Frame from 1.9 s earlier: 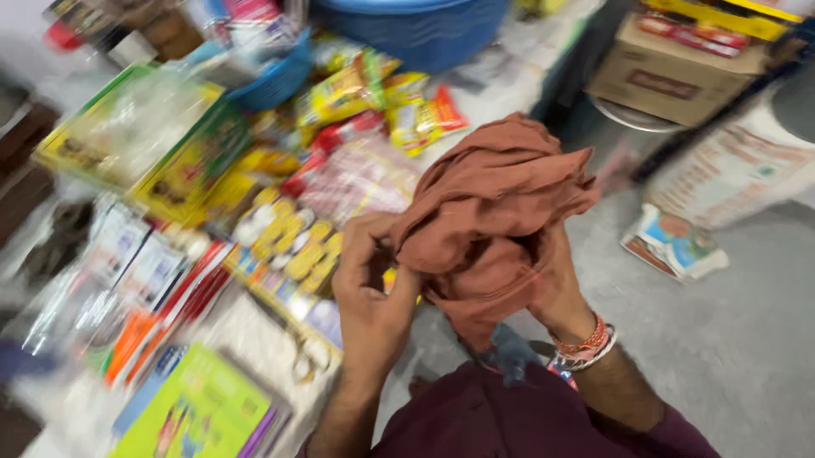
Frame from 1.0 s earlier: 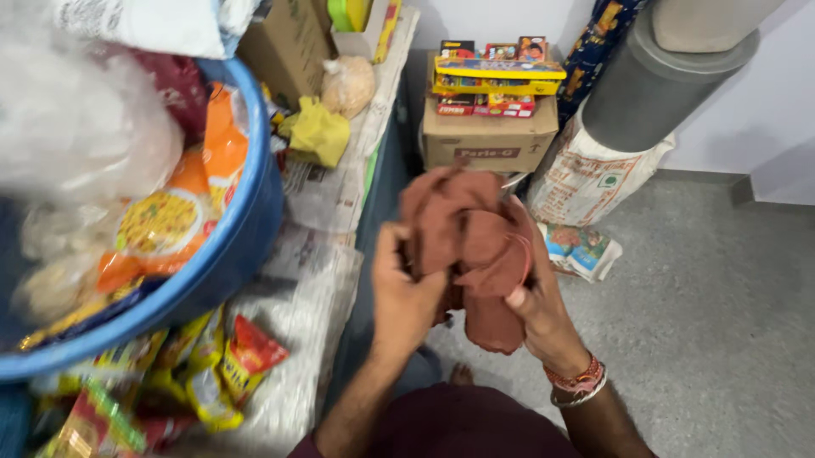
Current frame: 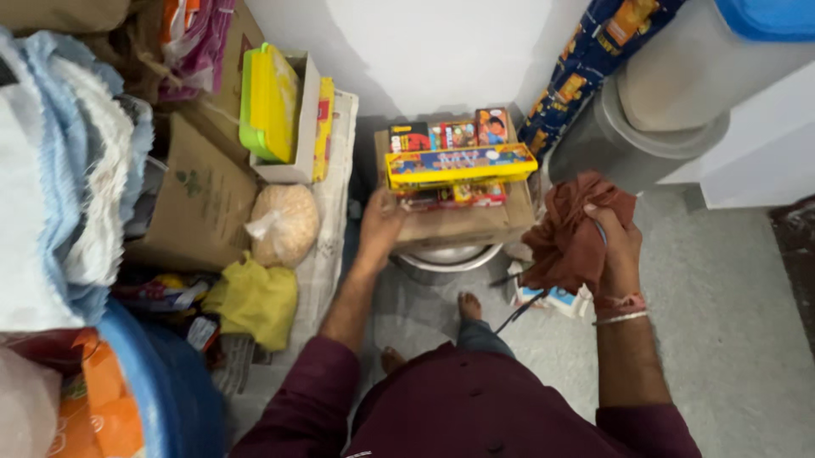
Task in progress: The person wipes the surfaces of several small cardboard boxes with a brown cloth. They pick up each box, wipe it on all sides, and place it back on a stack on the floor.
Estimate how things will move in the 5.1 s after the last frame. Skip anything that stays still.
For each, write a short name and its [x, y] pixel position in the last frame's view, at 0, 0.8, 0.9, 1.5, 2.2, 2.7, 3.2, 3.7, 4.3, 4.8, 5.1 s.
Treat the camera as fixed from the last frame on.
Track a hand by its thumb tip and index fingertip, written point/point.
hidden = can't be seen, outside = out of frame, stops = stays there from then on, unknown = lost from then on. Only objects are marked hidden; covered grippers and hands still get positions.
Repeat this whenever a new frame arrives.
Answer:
brown cloth: [573, 238] [540, 211] [548, 205] [501, 380] outside outside outside outside outside outside outside
long yellow and blue box: [460, 164] [434, 198] [433, 196] outside outside hidden outside outside outside outside outside
left hand: [406, 209]/[394, 188] [373, 206]/[360, 205] [368, 215]/[352, 215] outside unknown
right hand: [595, 209]/[589, 195] [541, 181]/[524, 176] [549, 179]/[525, 172] [416, 367]/[371, 341] outside outside outside outside outside outside outside

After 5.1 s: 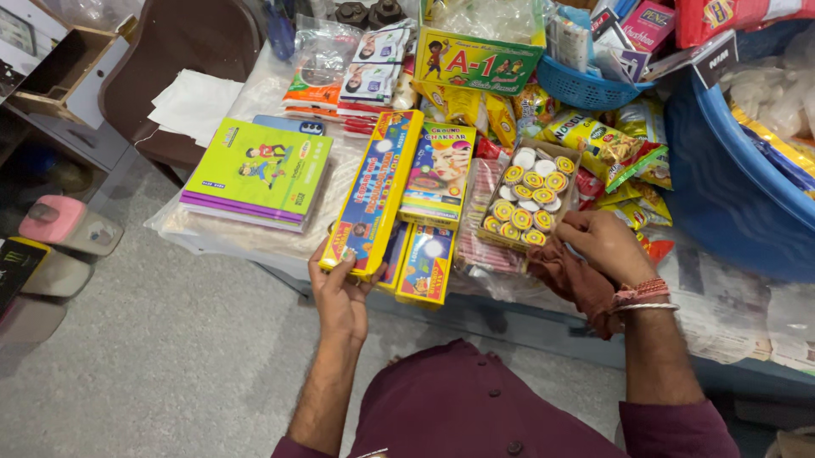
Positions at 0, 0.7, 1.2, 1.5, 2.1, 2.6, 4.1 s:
brown cloth: [576, 280] [428, 299] [411, 262] [416, 254] [408, 245] [379, 252] [445, 228]
long yellow and blue box: [374, 192] [360, 195] [365, 204] [360, 205] [350, 205] [288, 207] [283, 216]
open box of yellow and white discs: [530, 195] [515, 206] stops
small yellow Ground Chakkar box: [438, 172] [438, 172] [445, 166] [444, 161] [441, 151] [425, 159] [384, 143]
left hand: [350, 258]/[332, 237] [339, 267]/[318, 246] [334, 269]/[314, 247] [330, 271]/[310, 247] [321, 271]/[303, 248] [268, 284]/[246, 267] [263, 297]/[242, 278]
right hand: [560, 228]/[568, 235] [430, 246]/[427, 227] [428, 202]/[397, 197] [422, 205]/[397, 197] [414, 180]/[393, 180] [394, 200]/[360, 200] [403, 168]/[415, 141]

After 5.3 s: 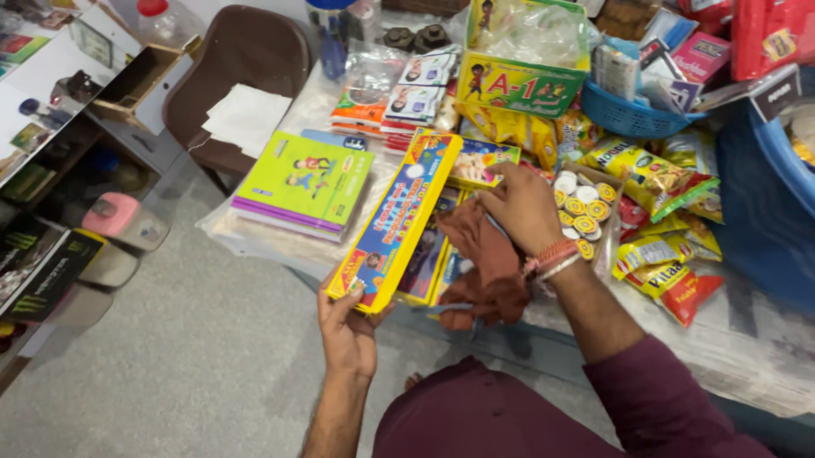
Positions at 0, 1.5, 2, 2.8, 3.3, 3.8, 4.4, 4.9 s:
brown cloth: [486, 267] [491, 244] [504, 273] [451, 332] [466, 353] [475, 355] [468, 346] [467, 332]
long yellow and blue box: [396, 219] [308, 217] [350, 224] [409, 196] [458, 210] [392, 213] [415, 212] [421, 213]
small yellow Ground Chakkar box: [484, 164] [420, 179] [422, 231] [449, 222] [479, 242] [467, 222] [474, 213] [479, 210]
left hand: [357, 290]/[344, 265] [286, 311]/[267, 288] [315, 296]/[301, 273] [352, 253]/[356, 230] [397, 266]/[394, 238] [361, 279]/[349, 257] [386, 279]/[373, 249] [385, 281]/[378, 248]
right hand: [477, 195]/[489, 168] [451, 200]/[431, 148] [457, 229]/[427, 207] [436, 269]/[453, 242] [455, 289]/[492, 240] [466, 285]/[501, 239] [466, 274]/[491, 240] [477, 254]/[486, 248]

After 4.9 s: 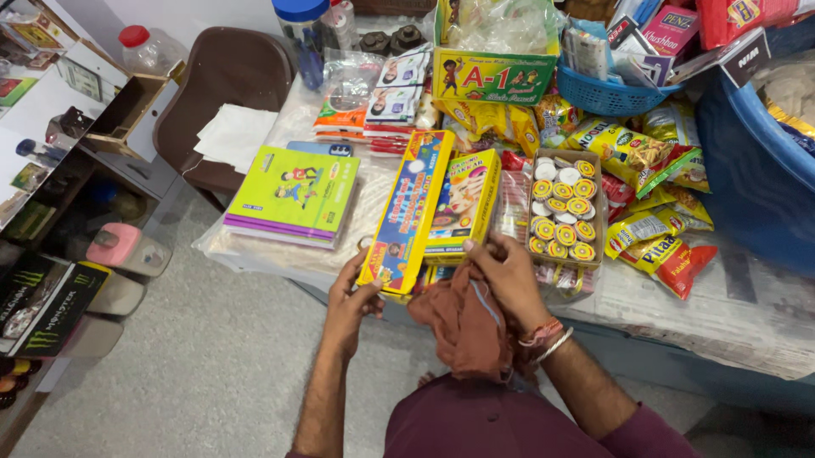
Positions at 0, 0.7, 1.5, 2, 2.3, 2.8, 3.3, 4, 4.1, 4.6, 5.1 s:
brown cloth: [465, 323] [463, 327] [473, 327] [471, 328] [474, 328] [477, 326] [487, 332] [491, 333] [488, 334] [481, 329] [485, 326]
long yellow and blue box: [407, 211] [425, 206] [419, 209] [416, 207] [419, 209] [417, 201] stops
small yellow Ground Chakkar box: [463, 201] [480, 201] [479, 197] [474, 196] [475, 197] [477, 196] [482, 195] [481, 191] [479, 190] [477, 191] [477, 197]
left hand: [378, 282]/[369, 250] [403, 278]/[384, 239] [364, 250]/[373, 278] [377, 257]/[380, 268] [384, 259]/[389, 265] [388, 268]/[392, 290] [481, 262]/[477, 214] [492, 259]/[507, 221] [485, 257]/[504, 218] [472, 258]/[492, 215] [460, 257]/[462, 220]
right hand: [466, 245]/[476, 238] [478, 247]/[505, 215] [487, 246]/[507, 218] [487, 252]/[505, 226] [488, 248]/[501, 229] [496, 256]/[505, 238] [503, 261]/[504, 243] [498, 259]/[501, 243] [493, 264]/[501, 244] [491, 253]/[499, 235] [493, 251]/[511, 223]

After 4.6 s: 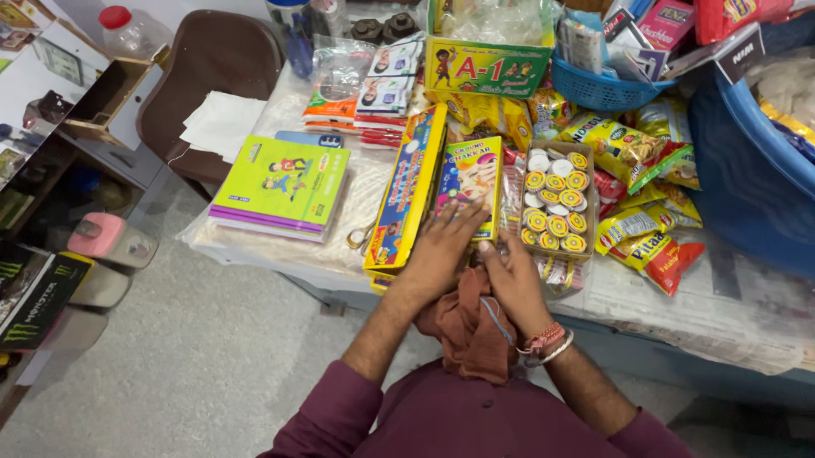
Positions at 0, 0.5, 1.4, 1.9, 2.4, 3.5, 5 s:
brown cloth: [471, 324] [475, 322] [471, 318] [452, 315] [440, 300] [486, 339] [493, 344]
long yellow and blue box: [406, 190] [406, 190] [404, 198] [345, 191] [306, 181] [469, 210] [473, 207]
small yellow Ground Chakkar box: [470, 186] [469, 192] [465, 191] [435, 192] [420, 186] [418, 184] [432, 173]
left hand: [463, 254]/[484, 210] [451, 252]/[454, 215] [367, 236]/[359, 217] [304, 240]/[307, 235] [265, 249]/[263, 232] [439, 260]/[437, 253] [403, 199]/[401, 181]
right hand: [483, 248]/[491, 230] [485, 247]/[503, 218] [482, 234]/[492, 226] [454, 236]/[463, 227] [438, 225]/[456, 207] [490, 263]/[499, 235] [482, 281]/[497, 246]

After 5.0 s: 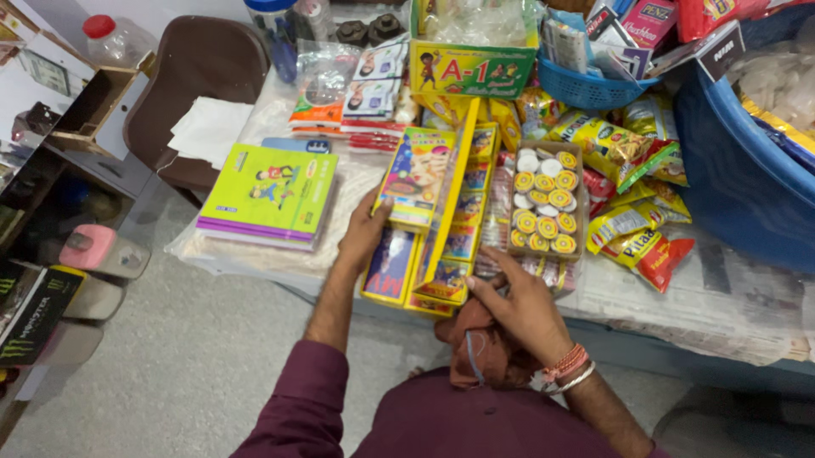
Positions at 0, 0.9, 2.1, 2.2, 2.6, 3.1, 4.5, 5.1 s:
brown cloth: [484, 346] [482, 349] [603, 398] [646, 428] outside outside outside outside
left hand: [390, 202]/[388, 184] [450, 291]/[414, 230] [504, 320]/[493, 287] [604, 373]/[600, 322] outside outside outside outside
right hand: [471, 284]/[484, 248] [471, 287]/[486, 247] [644, 337]/[647, 309] [710, 367]/[706, 338] outside outside outside outside

